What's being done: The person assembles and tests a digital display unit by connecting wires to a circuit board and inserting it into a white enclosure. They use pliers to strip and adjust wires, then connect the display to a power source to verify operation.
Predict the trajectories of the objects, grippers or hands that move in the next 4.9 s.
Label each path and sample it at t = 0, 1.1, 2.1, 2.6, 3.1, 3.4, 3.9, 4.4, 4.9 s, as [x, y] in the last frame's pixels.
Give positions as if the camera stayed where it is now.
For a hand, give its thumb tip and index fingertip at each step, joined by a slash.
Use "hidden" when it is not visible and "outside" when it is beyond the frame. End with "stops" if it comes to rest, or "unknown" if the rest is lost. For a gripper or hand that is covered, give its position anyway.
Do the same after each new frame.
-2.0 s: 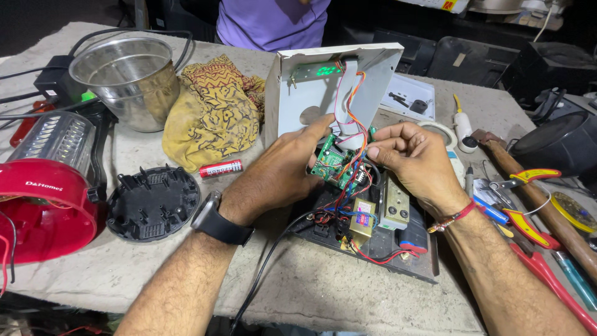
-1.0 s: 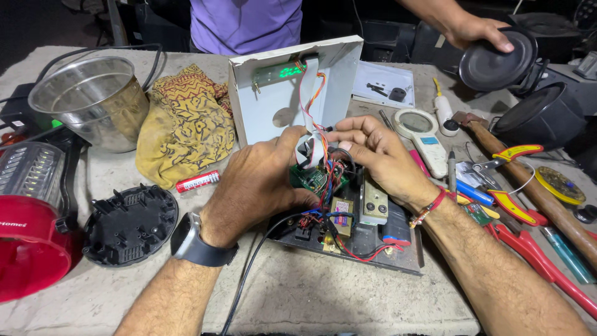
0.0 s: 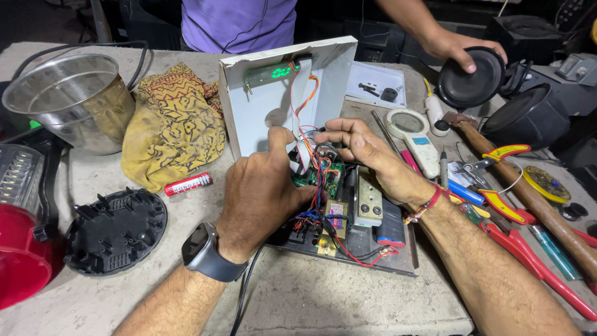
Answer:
green main circuit board with attached wires: [319, 174] [331, 182] [326, 184] [317, 182] [317, 177] [315, 175] [313, 172] [311, 178] [322, 178]
left hand: [315, 189]/[288, 143] [317, 192]/[298, 138] [315, 195]/[303, 138] [288, 186]/[290, 151] [277, 177]/[282, 144] [274, 186]/[277, 155] [267, 181]/[272, 164] [262, 167]/[262, 149] [170, 90]/[166, 86]
right hand: [358, 137]/[327, 127] [345, 159]/[338, 154] [342, 182]/[340, 151] [332, 197]/[337, 155] [339, 190]/[334, 158] [344, 193]/[331, 157] [344, 189]/[331, 161] [340, 187]/[332, 160] [341, 189]/[337, 155]

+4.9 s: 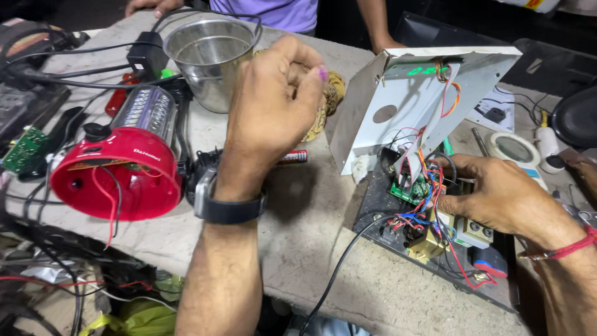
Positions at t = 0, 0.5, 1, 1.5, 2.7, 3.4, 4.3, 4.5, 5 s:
green main circuit board with attached wires: [413, 189] [406, 191] [410, 194] [408, 194] [419, 198] [444, 205] [444, 205] [444, 205] [444, 200]
left hand: [324, 77]/[320, 73] [277, 150]/[279, 136] [279, 110]/[283, 105] [289, 134]/[294, 132] [328, 146]/[321, 146] [444, 187]/[449, 191] [340, 188]/[335, 180] [352, 180]/[334, 176] [415, 185]/[398, 138]
right hand: [434, 206]/[435, 170] [427, 206]/[443, 166] [428, 209]/[446, 173] [426, 206]/[446, 170] [449, 199]/[454, 162] [447, 204]/[466, 186] [482, 160]/[481, 157] [469, 173]/[466, 175] [460, 182]/[456, 187]

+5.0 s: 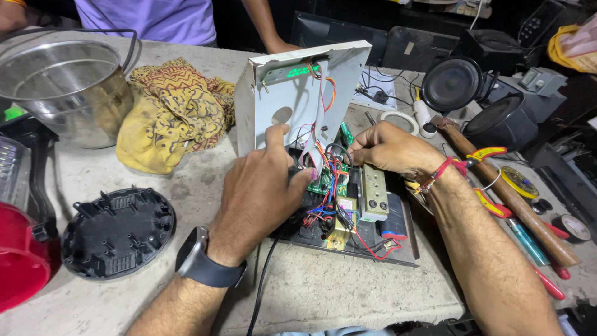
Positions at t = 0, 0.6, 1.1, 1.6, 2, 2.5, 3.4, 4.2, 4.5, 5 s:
green main circuit board with attached wires: [327, 182] [330, 179] [334, 181] [341, 182] [346, 178] [345, 176] [325, 174] [300, 177] [303, 180] [299, 185]
narrow green circuit board strip: [347, 135] [347, 135] [347, 135] [347, 135] [350, 123] [348, 122] [340, 134] stops
left hand: [307, 173]/[282, 132] [308, 177]/[296, 173] [309, 178]/[295, 176] [312, 180]/[297, 177] [306, 176]/[303, 174] [303, 173]/[302, 169] [287, 159]/[287, 155] [283, 150]/[285, 136] stops
right hand: [353, 159]/[351, 164] [344, 158]/[351, 164] [344, 156]/[352, 160] [349, 160]/[345, 157] [346, 145]/[350, 147] [344, 141]/[346, 144] [367, 147]/[368, 144] [337, 163]/[348, 149] [350, 159]/[348, 152] [344, 162]/[339, 152]

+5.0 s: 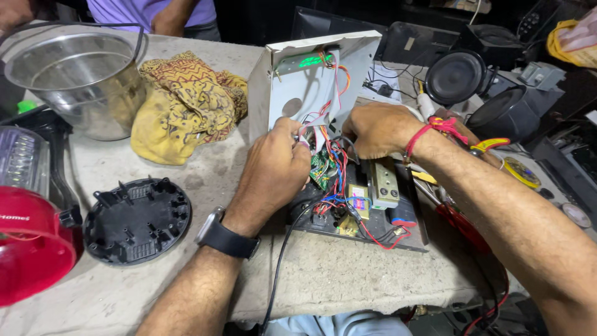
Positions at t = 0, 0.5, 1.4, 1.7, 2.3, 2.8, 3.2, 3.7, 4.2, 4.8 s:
right hand: [353, 152]/[348, 144] [353, 161]/[357, 149] [353, 161]/[360, 151] [356, 153]/[362, 145] [355, 155]/[352, 146] [356, 150]/[355, 143] [351, 155]/[353, 146] [344, 152]/[349, 148] [351, 144]/[350, 141] [345, 147]/[347, 143]

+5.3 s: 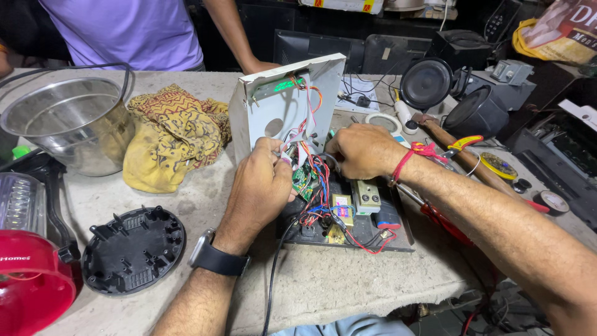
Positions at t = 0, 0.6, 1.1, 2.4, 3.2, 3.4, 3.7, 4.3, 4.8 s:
green main circuit board with attached wires: [305, 181] [306, 179] [307, 180] [311, 181] [309, 166] [311, 157] [328, 142] [325, 143] [322, 142]
left hand: [284, 159]/[285, 148] [285, 158]/[285, 148] [283, 160]/[282, 146] [283, 161]/[280, 148] [284, 151]/[285, 128] [288, 141]/[296, 116] [302, 129]/[316, 105] [297, 127]/[311, 109] [299, 149]/[295, 105]
right hand: [341, 166]/[335, 159] [339, 163]/[333, 156] [352, 143]/[353, 138] [335, 169]/[341, 166] [324, 156]/[315, 151] [326, 155]/[317, 133] [329, 151]/[323, 130] [338, 151]/[329, 134] [336, 146]/[330, 131]

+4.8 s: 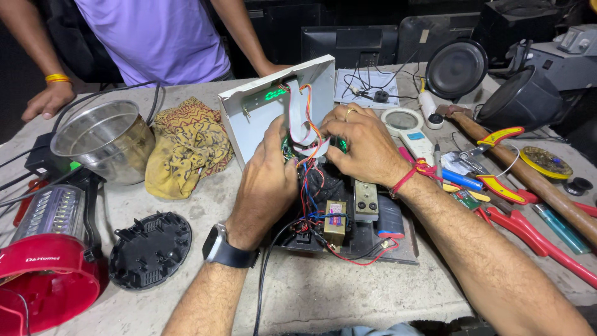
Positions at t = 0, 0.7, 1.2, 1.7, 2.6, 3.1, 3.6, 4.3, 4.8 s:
narrow green circuit board strip: hidden hidden [339, 141] [336, 140] [340, 135] [341, 136] [345, 137] [351, 140] [355, 136]
left hand: [290, 157]/[280, 114] [288, 149]/[284, 112] [282, 149]/[277, 112] [278, 149]/[277, 115] [296, 147]/[284, 131] [293, 149]/[285, 124] [294, 149]/[296, 129] [289, 151]/[284, 127] [284, 153]/[279, 134]
right hand: [333, 150]/[325, 135] [333, 148]/[325, 134] [334, 152]/[348, 152] [332, 157]/[346, 158] [333, 155]/[345, 157] [333, 155]/[343, 155] [335, 152]/[347, 154] [336, 156]/[351, 157] [353, 142]/[358, 152]

